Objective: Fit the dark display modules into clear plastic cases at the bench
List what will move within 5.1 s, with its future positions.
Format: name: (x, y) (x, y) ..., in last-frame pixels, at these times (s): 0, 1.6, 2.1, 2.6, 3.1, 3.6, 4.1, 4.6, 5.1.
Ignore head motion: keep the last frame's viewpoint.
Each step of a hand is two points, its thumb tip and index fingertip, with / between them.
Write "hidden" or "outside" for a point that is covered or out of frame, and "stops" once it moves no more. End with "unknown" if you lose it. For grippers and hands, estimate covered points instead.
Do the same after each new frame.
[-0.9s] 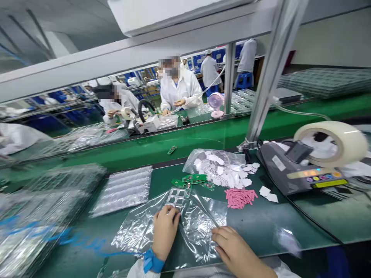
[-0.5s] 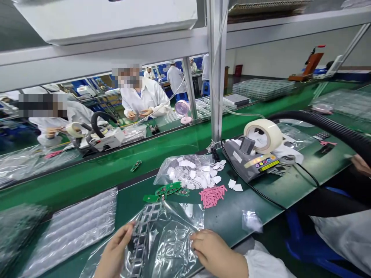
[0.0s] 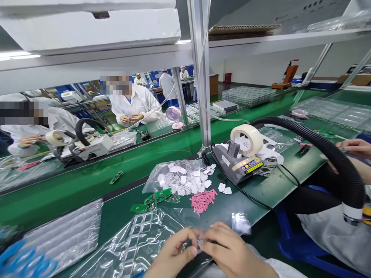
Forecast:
clear plastic case: (199, 243) (335, 229) (341, 229) (289, 246) (233, 260) (234, 264) (241, 264) (241, 263) (238, 256)
dark display module: hidden (343, 228) (327, 234) (305, 244) (243, 238) (237, 236) (243, 235) (244, 235) (244, 231)
left hand: (202, 247)/(199, 251) (338, 218)/(338, 221) (354, 230)/(348, 226) (300, 237)/(293, 235) (231, 273)/(241, 254) outside/(246, 261) outside/(256, 262) outside/(255, 260) (242, 275)/(252, 251)
right hand: (211, 247)/(199, 248) (339, 230)/(333, 231) (337, 234)/(330, 229) (303, 242)/(294, 240) (246, 232)/(241, 231) (243, 225)/(246, 235) (247, 223)/(251, 235) (252, 227)/(251, 236) (254, 228)/(249, 227)

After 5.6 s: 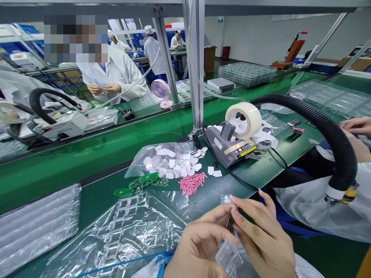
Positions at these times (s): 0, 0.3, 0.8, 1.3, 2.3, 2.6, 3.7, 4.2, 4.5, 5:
clear plastic case: (228, 257) (233, 265) (232, 269) (233, 268) (203, 220) (224, 233) outside outside (234, 275) (232, 273)
dark display module: (229, 220) (237, 228) hidden hidden (212, 204) (222, 211) (232, 250) (236, 238) (236, 236) (234, 233)
left hand: outside/(239, 243) outside/(247, 254) outside/(251, 263) outside/(249, 263) (198, 216)/(213, 209) (236, 254)/(233, 228) outside outside/(255, 277) outside/(256, 265) outside/(252, 266)
right hand: (242, 222)/(229, 213) (243, 222)/(240, 232) (245, 227)/(243, 246) (243, 227)/(240, 243) (244, 208)/(247, 218) (236, 202)/(233, 196) (250, 254)/(240, 229) (244, 224)/(242, 234) (246, 221)/(241, 233) (242, 220)/(241, 231)

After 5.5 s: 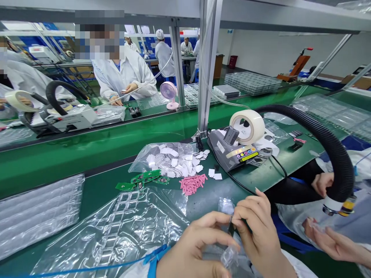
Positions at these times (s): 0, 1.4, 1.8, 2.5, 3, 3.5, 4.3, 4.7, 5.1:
clear plastic case: (230, 258) (210, 232) (215, 241) (174, 238) (190, 239) (191, 240) (183, 232) (198, 232) (207, 232)
dark display module: (232, 227) (238, 214) (216, 241) (174, 238) (190, 240) (191, 241) (183, 233) (198, 233) (207, 233)
pink rubber strip: hidden hidden hidden hidden (189, 229) (185, 227) (181, 223) (196, 221) (204, 222)
small white backing sheet: (212, 173) (212, 173) (212, 173) (212, 173) (212, 173) (212, 173) (211, 169) (213, 217) (212, 210)
left hand: outside/(248, 253) (203, 230)/(219, 221) (208, 246)/(227, 229) (160, 240)/(179, 222) (183, 235)/(199, 222) (188, 237)/(206, 229) (173, 225)/(189, 219) (186, 224)/(200, 219) (199, 227)/(210, 222)
right hand: (238, 217)/(236, 226) (242, 222)/(238, 207) (231, 251)/(218, 224) (199, 186)/(203, 187) (198, 221)/(199, 234) (200, 223)/(195, 234) (206, 173)/(207, 174) (211, 204)/(212, 222) (223, 215)/(211, 209)

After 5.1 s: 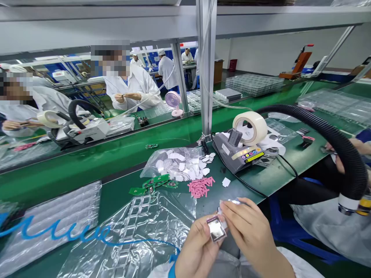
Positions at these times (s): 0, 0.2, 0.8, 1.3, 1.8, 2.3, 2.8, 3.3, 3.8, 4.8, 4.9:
clear plastic case: (216, 229) (220, 228) (211, 224) (221, 231) (224, 241) (212, 247) (216, 245) (216, 234) (214, 230) (235, 221) (233, 217)
dark display module: (216, 229) (220, 229) (211, 225) (221, 232) (224, 245) hidden hidden hidden hidden hidden hidden
pink rubber strip: (213, 219) (216, 219) (209, 214) (220, 220) (216, 228) (211, 237) (212, 231) (213, 225) (213, 221) hidden hidden
small white backing sheet: (221, 210) (223, 211) (226, 218) (239, 215) (224, 236) (218, 249) (221, 246) (218, 233) (216, 232) (237, 220) (236, 221)
left hand: (208, 223)/(219, 219) (212, 220)/(222, 218) (202, 215)/(217, 217) (210, 219)/(233, 224) (213, 216)/(235, 246) (206, 233)/(226, 243) (215, 230)/(232, 240) (212, 222)/(223, 229) (213, 217)/(222, 223) (241, 229)/(243, 227) (235, 224)/(234, 227)
right hand: (231, 213)/(219, 208) (231, 214)/(223, 214) (236, 203)/(226, 199) (246, 208)/(231, 209) (237, 243)/(225, 244) (225, 254)/(218, 261) (223, 257)/(222, 259) (221, 245)/(224, 252) (220, 245)/(220, 248) (237, 223)/(237, 215) (246, 197)/(242, 192)

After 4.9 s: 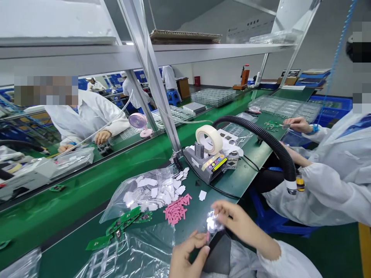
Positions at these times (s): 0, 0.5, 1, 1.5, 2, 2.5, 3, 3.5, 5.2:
clear plastic case: (206, 239) (195, 244) (192, 252) (185, 253) outside outside hidden hidden hidden
dark display module: hidden (195, 244) (192, 252) (185, 253) outside hidden hidden hidden hidden
pink rubber strip: hidden (194, 232) hidden hidden hidden outside hidden hidden hidden
small white backing sheet: (208, 244) (195, 257) (192, 264) outside outside outside hidden hidden hidden
green circuit board: (144, 218) (144, 218) (144, 218) (144, 218) (139, 228) (139, 233) outside outside (40, 215)
left hand: (209, 247)/(209, 251) (190, 241)/(191, 245) (188, 247)/(186, 259) (180, 254)/(181, 267) outside outside outside/(110, 267) outside/(128, 247) (68, 187)/(66, 187)
right hand: (216, 212)/(214, 206) (221, 180)/(223, 188) (194, 240)/(203, 253) (181, 262)/(190, 246) (144, 231)/(148, 227) (144, 236)/(148, 230) outside outside unknown

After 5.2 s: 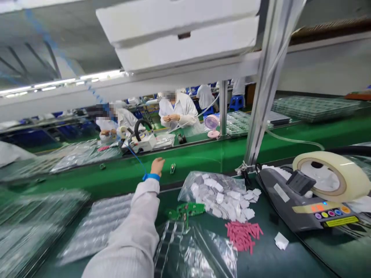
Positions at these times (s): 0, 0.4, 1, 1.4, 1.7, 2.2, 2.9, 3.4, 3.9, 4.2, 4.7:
clear plastic case: hidden (170, 245) (171, 235) (182, 229) (213, 239) (282, 252) outside outside outside outside outside
dark display module: (277, 219) (277, 219) (277, 219) (277, 219) (300, 235) outside outside outside outside outside outside
left hand: (168, 159)/(166, 158) (175, 252)/(178, 249) (174, 235)/(171, 244) (182, 233)/(179, 240) (207, 236)/(206, 246) (297, 265)/(279, 238) outside outside outside outside outside

